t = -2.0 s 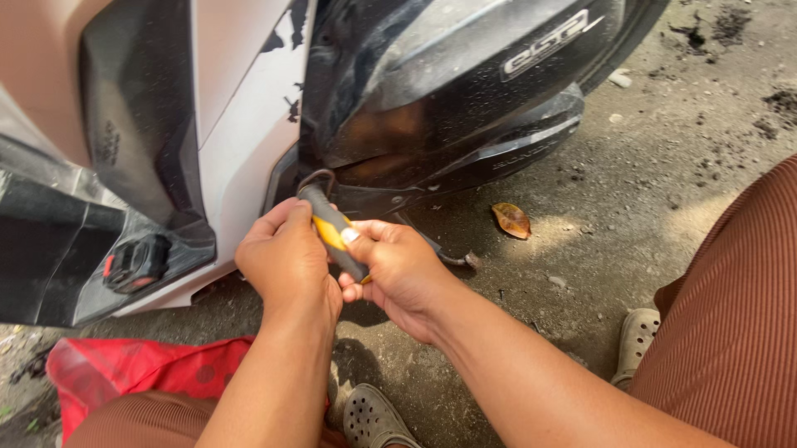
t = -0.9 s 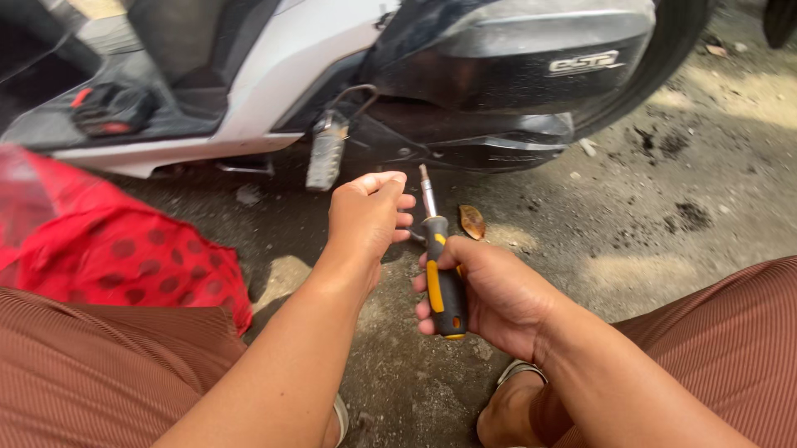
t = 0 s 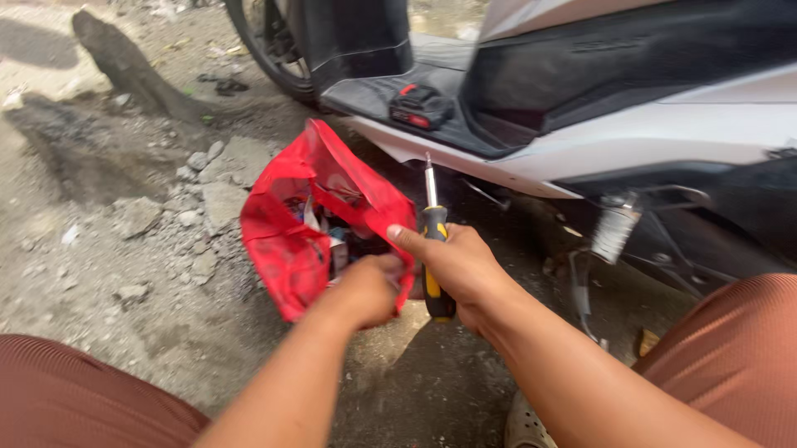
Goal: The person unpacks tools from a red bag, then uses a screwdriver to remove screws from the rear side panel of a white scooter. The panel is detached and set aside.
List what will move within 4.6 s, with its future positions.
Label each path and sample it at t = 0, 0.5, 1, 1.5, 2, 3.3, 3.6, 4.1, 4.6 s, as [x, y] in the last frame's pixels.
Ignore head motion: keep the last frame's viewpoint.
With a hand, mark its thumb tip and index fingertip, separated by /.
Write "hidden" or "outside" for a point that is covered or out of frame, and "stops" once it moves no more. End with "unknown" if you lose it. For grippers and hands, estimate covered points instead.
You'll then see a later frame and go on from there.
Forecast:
yellow and black screwdriver: [435, 239] [453, 225] [476, 203] [426, 229] [444, 250] [414, 249] [428, 176] [498, 260] [527, 273]
red tote bag: [321, 224] [342, 236] [348, 230] [332, 230] [332, 238] [336, 235] [336, 246] [336, 246] [369, 233]
teal impact wrench: hidden [350, 246] [350, 246] [350, 246] [344, 245] [305, 278] [304, 323] [424, 282] [492, 287]
left hand: [396, 290]/[404, 278] [312, 270]/[287, 242] [324, 220]/[322, 208] [353, 272]/[350, 251] [354, 266]/[334, 250] [221, 294]/[216, 304] [212, 340]/[223, 345] [353, 301]/[361, 309] [382, 225]/[370, 212]
right hand: [396, 234]/[405, 247] [424, 243]/[435, 237] [444, 228]/[466, 228] [417, 261]/[413, 251] [430, 277]/[441, 277] [386, 232]/[380, 244] [397, 177]/[409, 141] [447, 283]/[467, 278] [495, 306]/[526, 271]

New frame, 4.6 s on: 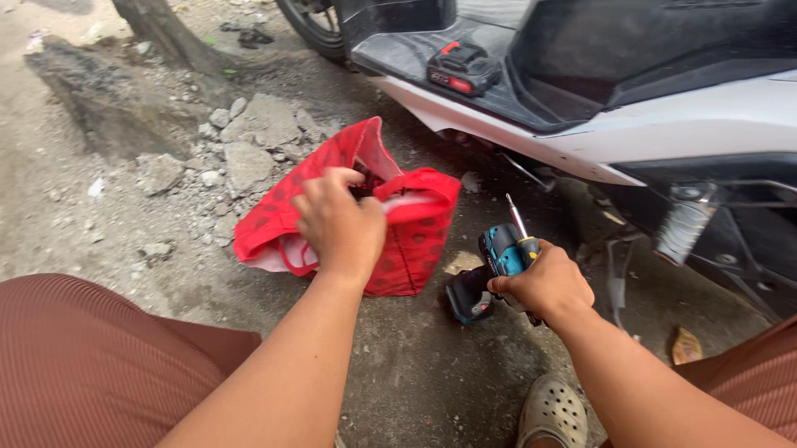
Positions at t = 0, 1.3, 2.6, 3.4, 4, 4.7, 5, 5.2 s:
yellow and black screwdriver: [529, 255] [475, 197] [429, 147] [437, 164] [384, 303] [418, 165] [381, 176] [353, 267]
red tote bag: [355, 218] [345, 213] [333, 196] [348, 193] [351, 235] [336, 200] [350, 217] [348, 217]
teal impact wrench: [492, 271] [473, 277] stops
left hand: [371, 199]/[357, 184] [260, 187]/[265, 192] [350, 202]/[341, 217] [320, 34]/[336, 38] [340, 167]/[332, 159] [278, 82]/[277, 90] [308, 219]/[302, 204] [266, 230]/[273, 218]
right hand: [494, 291]/[528, 252] [445, 196]/[459, 196] [418, 175]/[410, 130] [409, 178]/[408, 171] [379, 334]/[363, 328] [408, 177]/[410, 112] [375, 197]/[368, 185] [360, 293]/[346, 279]

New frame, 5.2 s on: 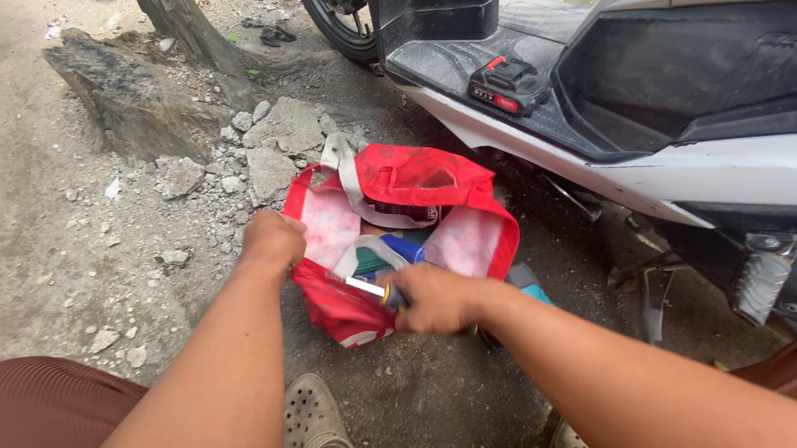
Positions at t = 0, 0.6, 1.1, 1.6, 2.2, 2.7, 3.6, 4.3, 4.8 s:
yellow and black screwdriver: [396, 296] [433, 304] [461, 290] [459, 289] [578, 260] [556, 287] [522, 285] [755, 324] [752, 346]
red tote bag: [396, 243] [372, 256] [380, 258] [378, 247] [439, 281] [439, 281] [439, 281] [432, 266] [432, 270]
blue and orange gas can: [345, 241] [345, 241] [345, 241] [337, 253] outside [491, 403] [471, 379] stops
hammer with blue grip: [396, 244] [396, 244] [396, 244] [396, 244] [396, 244] [396, 244] [408, 231] [707, 327] [689, 347]
left hand: [296, 244]/[304, 230] [329, 278]/[301, 251] [318, 258]/[307, 255] [334, 242]/[315, 233] [505, 301]/[469, 249] [496, 400]/[476, 347] [414, 208]/[411, 230] [436, 271]/[418, 272] [472, 173]/[483, 183]
right hand: [404, 327]/[387, 309] [424, 335]/[402, 312] [439, 313]/[428, 290] [432, 314]/[420, 294] [546, 263]/[535, 235] [520, 289]/[519, 289] [481, 263]/[474, 270] [702, 336]/[639, 298] [690, 337]/[707, 374]

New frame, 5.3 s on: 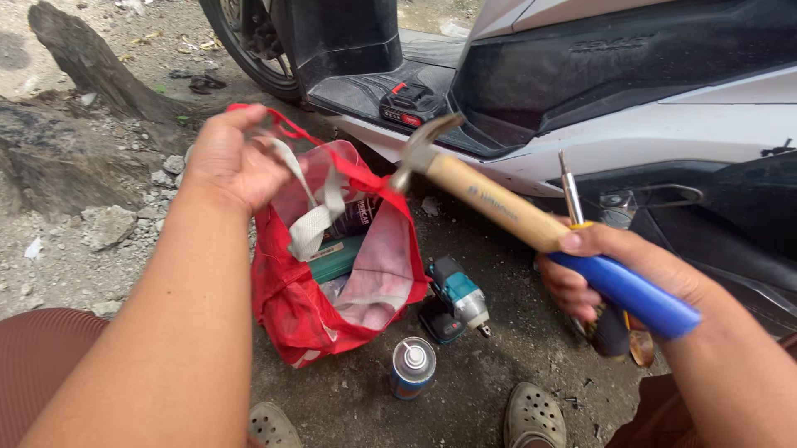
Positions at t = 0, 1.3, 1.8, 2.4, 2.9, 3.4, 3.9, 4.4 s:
yellow and black screwdriver: [588, 255] [420, 273] [392, 270] [498, 172] [476, 152] [467, 246] [442, 227] [424, 225]
red tote bag: [334, 243] [328, 253] [328, 253] [328, 253] [332, 246] [345, 256] stops
hammer with blue grip: [536, 227] [498, 367] stops
black spray can: [352, 217] hidden [330, 254] [410, 192] [437, 159] [443, 239] [418, 227] [417, 230]
green plastic tool case: [334, 260] [334, 260] [334, 260] [334, 260] [334, 260] [340, 266] [344, 270] [348, 273]
left hand: [265, 112]/[273, 118] [335, 249]/[326, 216] [350, 244]/[349, 257] [381, 270]/[365, 220] [257, 187]/[246, 146] [343, 235]/[355, 243] [373, 268]/[381, 248] [333, 298]/[323, 259]
right hand: [559, 243]/[550, 263] [404, 280]/[387, 261] [361, 254]/[360, 244] [438, 176]/[465, 139] [428, 164]/[452, 124] [438, 252]/[451, 226] [423, 244]/[425, 212] [410, 243]/[415, 217]

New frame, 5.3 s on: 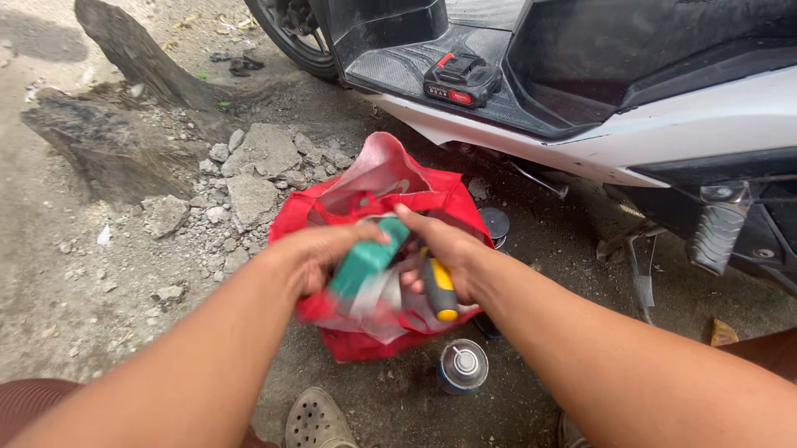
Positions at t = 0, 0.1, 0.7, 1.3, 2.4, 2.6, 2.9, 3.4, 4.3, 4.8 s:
yellow and black screwdriver: [436, 280] [419, 284] [637, 238] [555, 283] [365, 255] [369, 241] [355, 202] [427, 219] [388, 261] [388, 228]
red tote bag: [380, 249] [380, 249] [365, 248] [293, 215] [251, 248] [294, 238] [262, 240] [303, 262] [300, 269] [306, 277]
green plastic tool case: [369, 259] [366, 278] [569, 299] [481, 252] [321, 298] stops
left hand: [387, 233]/[388, 245] [391, 250]/[390, 258] [231, 111]/[225, 115] [304, 240]/[241, 250] [248, 138]/[268, 154] [268, 144]/[272, 153] [260, 197]/[263, 213] [272, 229]/[265, 228] [281, 264]/[252, 234] [275, 237]/[286, 232]
right hand: [400, 219]/[393, 244] [378, 226]/[378, 247] [641, 246]/[607, 275] [513, 238]/[502, 257] [329, 240]/[351, 235] [336, 224]/[345, 224] [325, 193]/[329, 190] [403, 208]/[413, 206] [389, 270]/[369, 230] [390, 239]/[374, 207]

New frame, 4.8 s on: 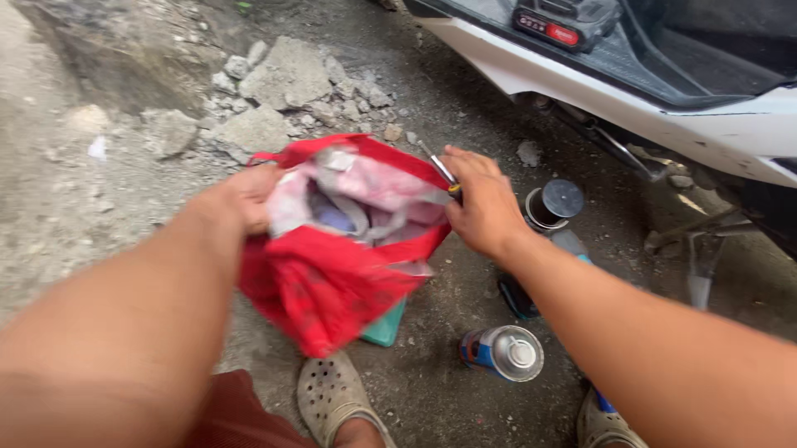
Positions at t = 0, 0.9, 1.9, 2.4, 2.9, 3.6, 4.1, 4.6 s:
yellow and black screwdriver: [456, 190] [462, 255] [474, 222] [552, 258] [664, 261] hidden hidden hidden
red tote bag: [345, 236] [361, 261] [380, 262] [414, 289] [386, 249] [390, 268] [364, 270] [432, 288]
white bottle with blue label: hidden hidden [404, 246] [443, 117] [471, 193] [491, 228] [491, 228] hidden
blue and white cloth: [334, 218] [334, 218] [334, 218] [334, 218] [334, 218] [334, 218] [369, 263] [577, 176]
left hand: [306, 182]/[320, 178] [294, 249]/[283, 266] [412, 287]/[395, 218] [468, 185]/[442, 98] [482, 226]/[461, 173] [317, 200]/[313, 155] [331, 296]/[336, 281] [383, 313]/[380, 266]
right hand: [455, 204]/[442, 162] [434, 257]/[418, 231] [449, 255]/[455, 222] [506, 234]/[501, 233] [641, 227]/[623, 195] [407, 239]/[383, 230] [384, 237]/[385, 250] [581, 133]/[575, 133]

